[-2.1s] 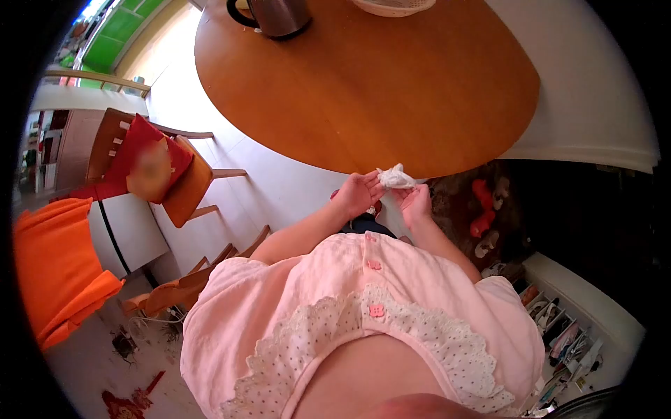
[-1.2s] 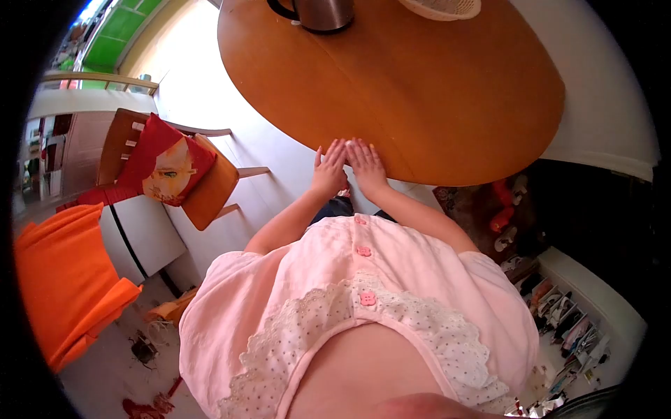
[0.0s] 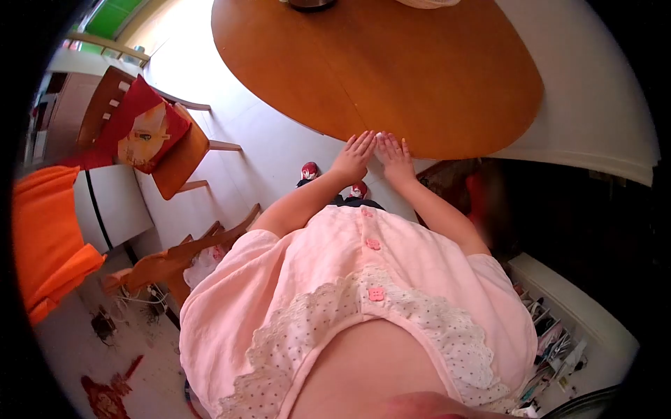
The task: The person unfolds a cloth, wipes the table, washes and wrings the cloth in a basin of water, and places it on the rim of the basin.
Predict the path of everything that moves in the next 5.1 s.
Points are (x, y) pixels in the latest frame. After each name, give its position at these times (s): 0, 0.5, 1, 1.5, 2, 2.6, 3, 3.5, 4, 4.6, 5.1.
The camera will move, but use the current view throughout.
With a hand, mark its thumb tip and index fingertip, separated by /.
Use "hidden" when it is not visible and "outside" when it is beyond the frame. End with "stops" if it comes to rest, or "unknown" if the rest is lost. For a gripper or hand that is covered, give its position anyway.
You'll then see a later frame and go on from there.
small white cloth: (381, 137) (343, 119) (305, 99) (270, 83) (314, 103) (254, 57) (231, 32) (243, 16) outside (255, 1) (255, 1)
steel kettle with black handle: (309, 3) (309, 3) (309, 3) (309, 3) (309, 3) (309, 3) (309, 3) (309, 3) outside outside (392, 40)
left hand: (362, 161)/(376, 139) (330, 152)/(338, 126) (264, 118)/(278, 95) (251, 113)/(257, 84) (293, 132)/(304, 104) (236, 74)/(237, 54) (207, 49)/(214, 33) (224, 23)/(231, 9) outside (281, 5)/(292, 2) (315, 20)/(322, 22)
right hand: (386, 159)/(380, 138) (348, 139)/(341, 119) unknown

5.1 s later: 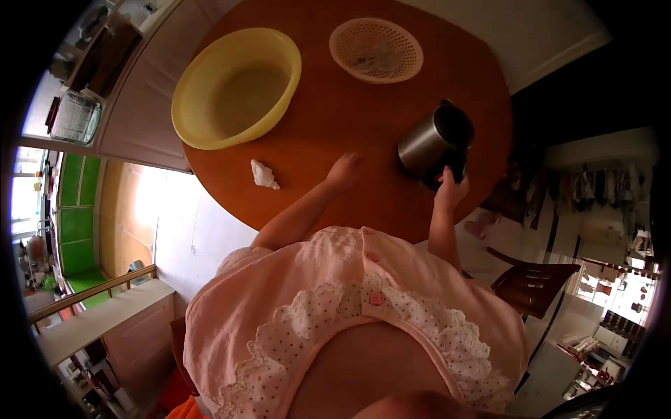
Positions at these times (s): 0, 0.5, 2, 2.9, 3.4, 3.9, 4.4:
steel kettle with black handle: (436, 144) (476, 135) stops
pink plastic colander: (375, 50) (375, 50) (400, 119) (402, 127) stops
left hand: (360, 164)/(363, 160) (384, 141)/(382, 137) (364, 145)/(372, 148) (260, 140)/(268, 140) (190, 120)/(193, 116) (185, 102)/(184, 93) (185, 96)/(189, 88)
right hand: (448, 165)/(450, 165) (483, 155)/(484, 156) (448, 175)/(443, 173) (327, 156)/(327, 155) (286, 115)/(295, 113) (273, 101)/(289, 93) (275, 102)/(287, 94)

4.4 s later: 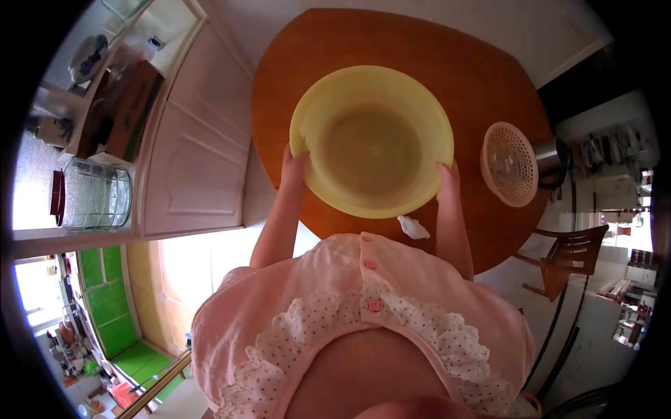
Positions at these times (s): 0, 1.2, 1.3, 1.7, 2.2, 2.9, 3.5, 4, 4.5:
small white cloth: (413, 227) (402, 141) (380, 139) (378, 158) (376, 141) (387, 155) (383, 155) (391, 147) (386, 152)
left hand: (307, 153)/(300, 140) (374, 143)/(373, 138) (367, 142)/(365, 137) (368, 165)/(366, 161) (379, 153)/(376, 138) (382, 145)/(382, 138) (378, 141)/(376, 139) (379, 145)/(377, 140) (383, 151)/(383, 146)
right hand: (440, 161)/(441, 149) (400, 142)/(403, 132) (383, 145)/(383, 133) (383, 169)/(380, 162) (380, 141)/(380, 134) (384, 138)/(377, 141) (389, 137)/(380, 142) (389, 136)/(387, 138) (387, 136)/(379, 144)

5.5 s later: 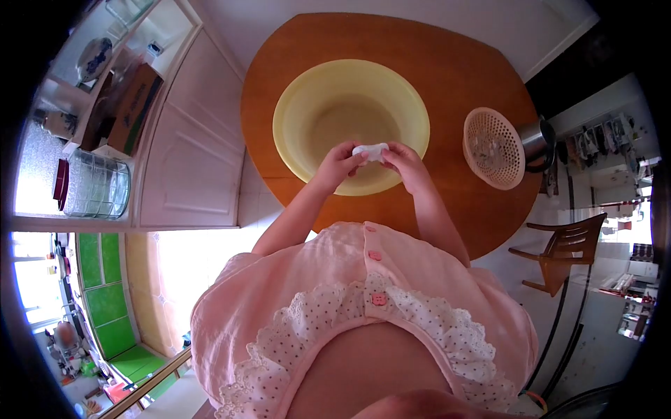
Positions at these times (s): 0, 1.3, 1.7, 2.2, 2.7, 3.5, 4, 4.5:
small white cloth: (371, 152) (396, 182) (415, 179) (424, 184) (422, 195) (420, 193) (409, 163) (408, 159)
left hand: (366, 155)/(366, 153) (401, 173)/(401, 172) (402, 170)/(403, 169) (401, 172)/(396, 170) (417, 177)/(412, 178) (414, 177)/(409, 172) (401, 155)/(401, 150) (369, 171)/(367, 167)
right hand: (384, 151)/(380, 145) (410, 180)/(405, 170) (448, 179)/(442, 177) (459, 180)/(451, 179) (452, 197)/(449, 194) (447, 193)/(441, 190) (432, 185)/(428, 180) (408, 167)/(407, 162)

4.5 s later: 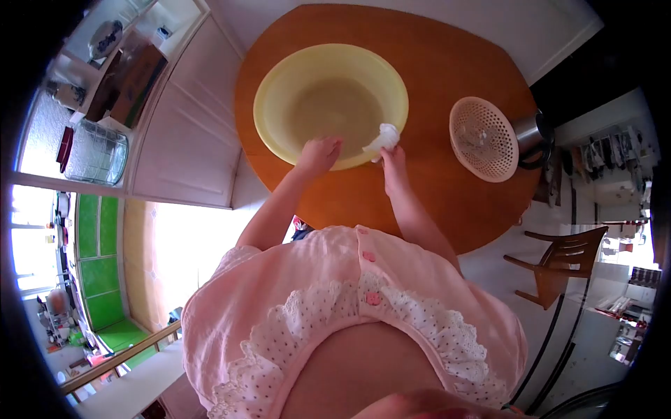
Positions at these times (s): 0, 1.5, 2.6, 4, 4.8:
small white cloth: (384, 139) (389, 139) (346, 159) (347, 164) (396, 137)
left hand: (338, 147)/(338, 143) (291, 166)/(285, 155) (326, 175)/(315, 170) (319, 179)/(314, 174) (283, 153)/(282, 140)
right hand: (383, 146)/(384, 142) (391, 134)/(394, 129) (346, 155)/(364, 155) (345, 161)/(357, 159) (394, 134)/(395, 131)

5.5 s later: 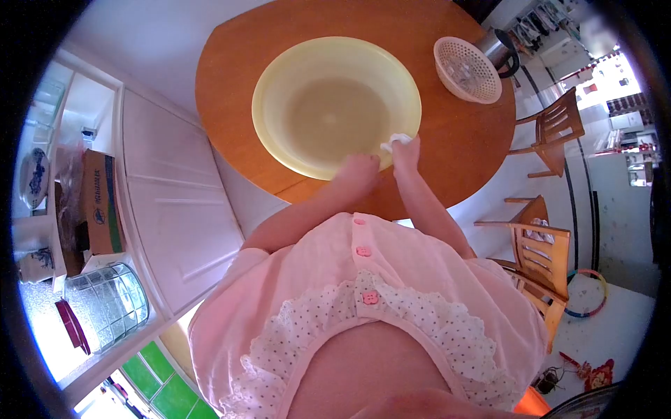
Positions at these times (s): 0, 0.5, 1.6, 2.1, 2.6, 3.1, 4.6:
small white cloth: (395, 141) (399, 100) (397, 109) (401, 109) (382, 145) (402, 99) (402, 109)
yellow plastic basin: (337, 108) (330, 96) (328, 97) (329, 96) (326, 107) (331, 97) (330, 103)
left hand: (378, 177)/(368, 171) (358, 166)/(349, 152) (316, 167)/(309, 152) (328, 165)/(320, 158) (370, 170)/(365, 164) (339, 169)/(329, 157) (269, 136)/(266, 139)
right hand: (394, 140)/(403, 128) (397, 96)/(396, 91) (394, 107)/(391, 104) (397, 110)/(394, 105) (379, 144)/(384, 138) (399, 98)/(395, 94) (400, 105)/(403, 97)

